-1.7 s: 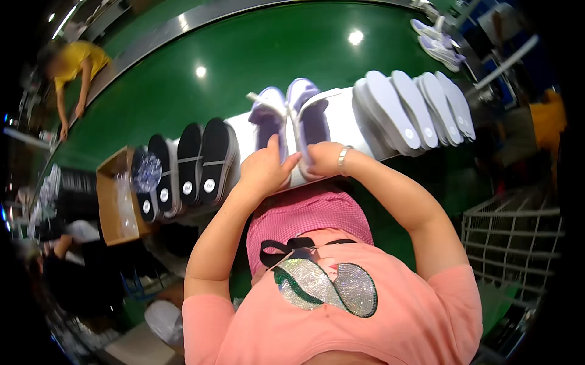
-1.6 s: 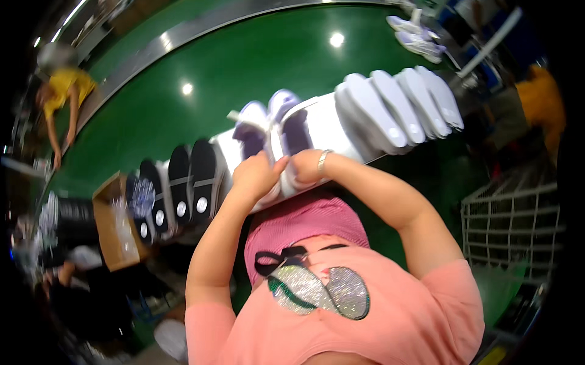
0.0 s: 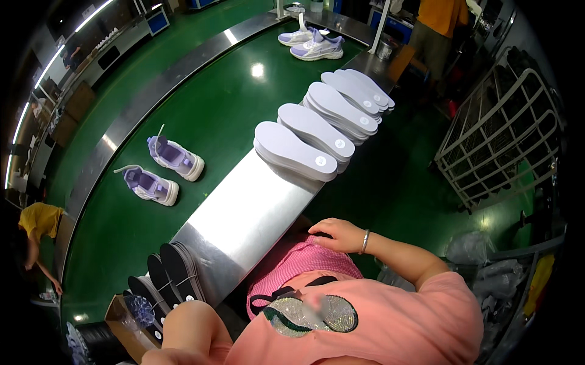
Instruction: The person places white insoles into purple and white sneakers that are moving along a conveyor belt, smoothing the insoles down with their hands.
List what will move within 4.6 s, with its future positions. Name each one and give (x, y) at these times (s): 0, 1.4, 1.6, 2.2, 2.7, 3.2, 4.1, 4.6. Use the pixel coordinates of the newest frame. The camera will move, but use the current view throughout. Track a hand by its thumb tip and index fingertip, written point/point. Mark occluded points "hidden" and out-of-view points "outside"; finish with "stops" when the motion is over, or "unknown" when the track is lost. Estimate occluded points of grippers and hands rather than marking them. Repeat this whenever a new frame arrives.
purple and white sneaker: (316, 48) (310, 47) (310, 47) (307, 46) (309, 49) (288, 48) (247, 196) (248, 202)
purple and white sneaker: (300, 36) (300, 36) (300, 36) (273, 7) (287, 11) (299, 20) (250, 161) (261, 166)
white insole: (294, 151) (294, 151) (294, 151) (294, 151) (294, 151) (294, 151) (294, 151) (306, 122)
right hand: (317, 242)/(311, 232) (341, 46)/(342, 39) (330, 47)/(328, 32) (330, 44)/(324, 41) (326, 46)/(321, 41) (300, 56)/(305, 56) (254, 202)/(257, 193) (289, 149)/(295, 136)

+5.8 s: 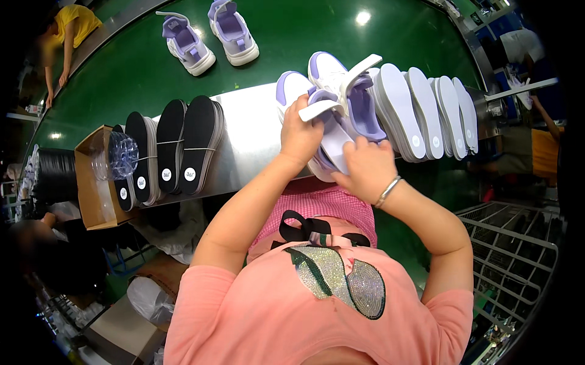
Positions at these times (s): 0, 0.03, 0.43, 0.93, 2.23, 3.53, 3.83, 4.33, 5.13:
purple and white sneaker: (311, 123) (312, 123) (308, 122) (309, 121) (263, 109) stops
purple and white sneaker: (347, 96) (347, 96) (347, 96) (347, 96) (347, 96) (351, 117) (350, 119) (353, 119) (344, 120)
white insole: (336, 143) (338, 144) hidden hidden hidden (265, 120) stops
white insole: (425, 111) (425, 111) (425, 111) (425, 111) (426, 106) (367, 130) hidden hidden (362, 139)
left hand: (317, 117)/(314, 98) (318, 118)/(315, 99) (315, 115)/(318, 98) (316, 119)/(317, 100) (319, 101)/(308, 58) (356, 104)/(347, 97) (354, 105)/(346, 96) (354, 104)/(346, 94) (336, 118)/(331, 110)
right hand: (339, 172)/(353, 154) (345, 175)/(359, 157) (321, 145)/(326, 145) (317, 152)/(319, 148) (424, 116)/(436, 112) (368, 145)/(374, 145) (366, 148)/(368, 148) (369, 151)/(371, 150) (383, 172)/(379, 152)

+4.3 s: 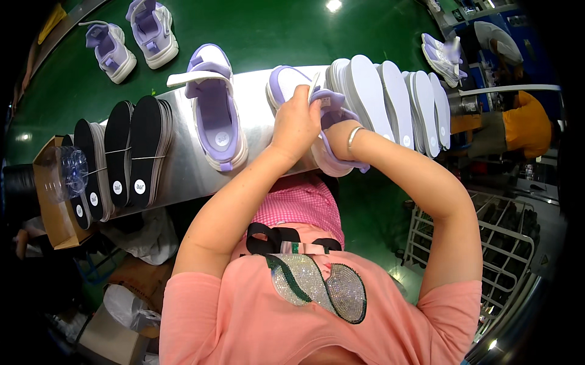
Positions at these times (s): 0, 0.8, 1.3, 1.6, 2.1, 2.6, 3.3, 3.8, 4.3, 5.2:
purple and white sneaker: (216, 109) (216, 109) (216, 109) (209, 99) (231, 94) (162, 27) stops
purple and white sneaker: (316, 119) (306, 121) (315, 122) (309, 121) (267, 109) (264, 0) (221, 8) stops
left hand: (317, 102)/(309, 91) (297, 119)/(290, 110) (317, 101)/(301, 94) (237, 123)/(222, 109) (265, 124)/(243, 117) outside unknown
right hand: (333, 153)/(336, 150) (348, 181)/(345, 158) (342, 170)/(342, 166) (326, 174)/(330, 172) (271, 173)/(269, 162) (320, 186)/(320, 168) unknown

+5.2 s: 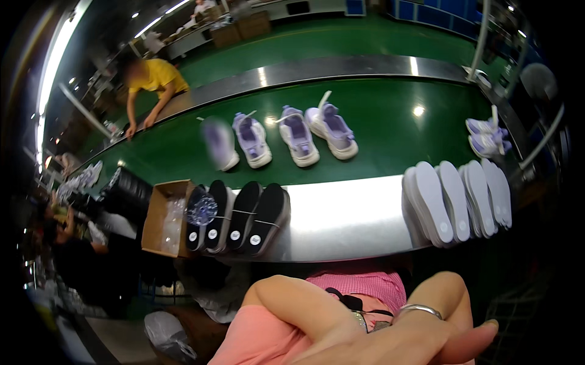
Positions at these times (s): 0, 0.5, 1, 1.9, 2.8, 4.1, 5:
purple and white sneaker: (489, 145) (489, 145) (489, 145) (489, 145) (489, 145) (479, 143) (393, 117)
purple and white sneaker: (484, 127) (484, 127) (484, 127) (484, 127) (484, 127) (476, 120) (401, 75)
left hand: outside/(284, 334) (417, 282)/(423, 238) (376, 214)/(376, 204) (335, 227)/(331, 218) (319, 225)/(318, 226) (366, 213)/(364, 197) (381, 179)/(356, 157)
right hand: (489, 303)/outside (443, 214)/(426, 210) (373, 240)/(353, 236) (354, 268)/(357, 261) (418, 255)/(413, 244) (489, 129)/(503, 123) (421, 82)/(423, 84)

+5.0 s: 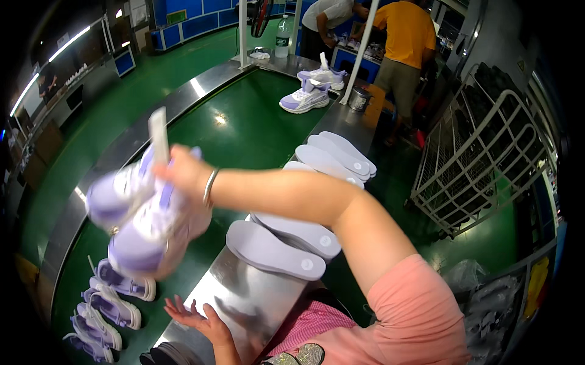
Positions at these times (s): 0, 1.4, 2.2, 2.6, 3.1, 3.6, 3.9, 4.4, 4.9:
purple and white sneaker: (157, 233) (223, 325) (222, 331) (219, 330) (218, 331) (213, 334) (213, 336) stops
purple and white sneaker: (123, 192) (219, 316) stops
white insole: (275, 249) (275, 249) (275, 249) (266, 238) (254, 261) (223, 323) (239, 339) hidden hidden
left hand: (201, 303)/(164, 303) (190, 315)/(196, 311) (210, 322)/(206, 316) (200, 319)/(197, 315) (207, 323)/(199, 318) (210, 327)/(199, 319) (209, 327)/(196, 321) (211, 330)/(196, 323) (214, 328)/(197, 322)
right hand: (152, 170)/(160, 164) (255, 287)/(252, 272) (223, 298)/(215, 285) (275, 256)/(280, 241) (275, 272)/(282, 261) (241, 333)/(243, 328) (267, 340)/(265, 328) (246, 331)/(247, 327) (245, 328)/(243, 323)

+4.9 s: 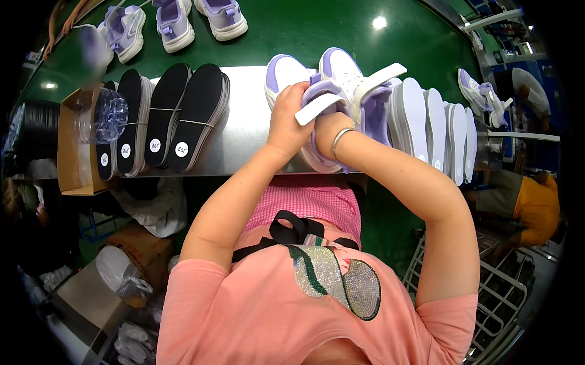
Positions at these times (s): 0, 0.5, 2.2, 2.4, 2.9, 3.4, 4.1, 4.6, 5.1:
purple and white sneaker: (304, 110) (307, 113) (268, 100) stops
purple and white sneaker: (356, 96) (356, 96) (358, 119) (356, 121) (350, 124) (351, 122) (355, 124) stops
white insole: (436, 128) (436, 128) (450, 145) (408, 172) (380, 150) hidden hidden (364, 148) (365, 146)
left hand: (316, 107)/(312, 86) (313, 103)/(312, 83) (365, 102)/(354, 90) (368, 109)/(356, 101) (359, 109)/(348, 98) (359, 111)/(351, 97) (358, 111)/(354, 99) (343, 125)/(337, 109) (366, 113)/(357, 98)
right hand: (319, 140)/(319, 135) (332, 167)/(330, 162) (447, 144)/(442, 153) (399, 164)/(398, 176) (393, 180)/(400, 176) (357, 153)/(363, 152) (374, 161)/(373, 159) (404, 139)/(396, 117) (373, 183)/(369, 177)

